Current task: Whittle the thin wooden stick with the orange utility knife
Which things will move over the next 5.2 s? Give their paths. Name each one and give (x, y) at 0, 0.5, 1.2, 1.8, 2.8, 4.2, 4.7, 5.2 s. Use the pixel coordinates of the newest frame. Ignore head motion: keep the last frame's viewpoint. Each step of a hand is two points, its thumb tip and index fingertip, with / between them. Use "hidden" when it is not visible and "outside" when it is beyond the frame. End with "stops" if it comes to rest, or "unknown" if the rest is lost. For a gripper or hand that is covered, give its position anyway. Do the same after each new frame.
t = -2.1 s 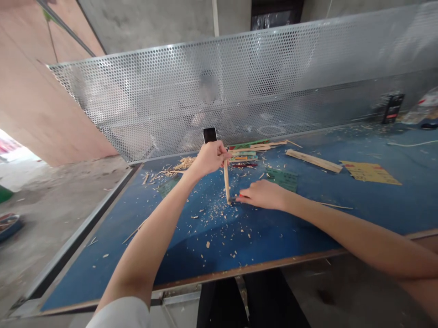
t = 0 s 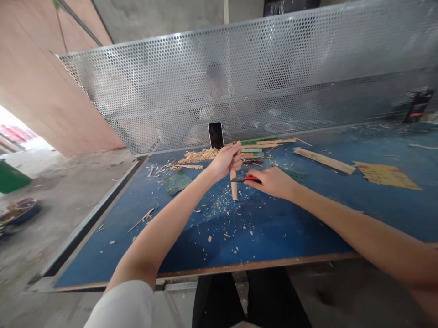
orange utility knife: (252, 179) (250, 182) (252, 180) (249, 182) (248, 187) (250, 190) (250, 196) (247, 185)
left hand: (242, 140)/(235, 153) (234, 139)/(229, 154) (235, 139)/(235, 153) (231, 140)/(230, 152) (228, 141)/(227, 152) (224, 143)/(224, 153) (224, 142)/(226, 153) (233, 146)/(228, 154)
right hand: (246, 182)/(250, 180) (245, 186)/(250, 186) (247, 182)/(251, 183) (247, 184)/(252, 183) (244, 194)/(250, 195) (245, 193)/(252, 193) (246, 200)/(255, 198) (244, 187)/(251, 187)

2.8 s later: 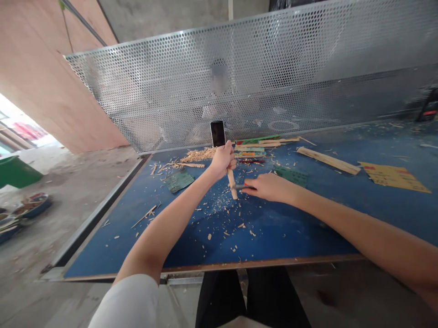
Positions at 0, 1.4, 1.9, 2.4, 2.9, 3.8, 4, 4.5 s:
thin wooden stick: (231, 177) (228, 176) (228, 177) (231, 177) (238, 171) (231, 170) (229, 168) (222, 173)
orange utility knife: (248, 187) (250, 190) (251, 195) (248, 184) (267, 164) (261, 178) (258, 181) (260, 173)
left hand: (230, 140)/(229, 152) (225, 142)/(225, 152) (226, 141)/(227, 152) (235, 146)/(229, 153) (248, 177)/(243, 180) (217, 172)/(223, 160) (216, 163)/(213, 158) (223, 166)/(227, 169)
right hand: (244, 194)/(251, 194) (245, 192)/(253, 192) (247, 199)/(255, 198) (244, 187)/(252, 187) (260, 162)/(266, 170) (247, 176)/(252, 180) (243, 181)/(250, 185) (255, 162)/(251, 173)

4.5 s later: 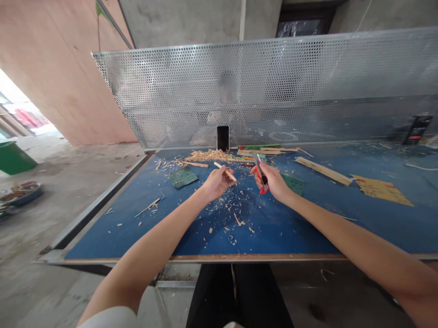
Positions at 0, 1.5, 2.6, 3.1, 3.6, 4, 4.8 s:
thin wooden stick: (226, 172) (239, 175) (239, 178) (251, 180) (237, 173) (237, 173) (234, 176)
orange utility knife: (261, 174) (256, 177) (255, 179) (271, 166) (261, 167) (250, 179) (270, 163)
left hand: (227, 166)/(230, 169) (245, 182)/(239, 183) (242, 173)/(243, 181) (254, 181)/(250, 189) (242, 173)/(241, 180) (241, 173)/(238, 181) (238, 175)/(238, 179)
right hand: (258, 163)/(253, 174) (253, 171)/(258, 186) (253, 173)/(258, 185) (269, 164)/(271, 174) (261, 163)/(262, 178) (250, 173)/(254, 187) (273, 159)/(274, 170)

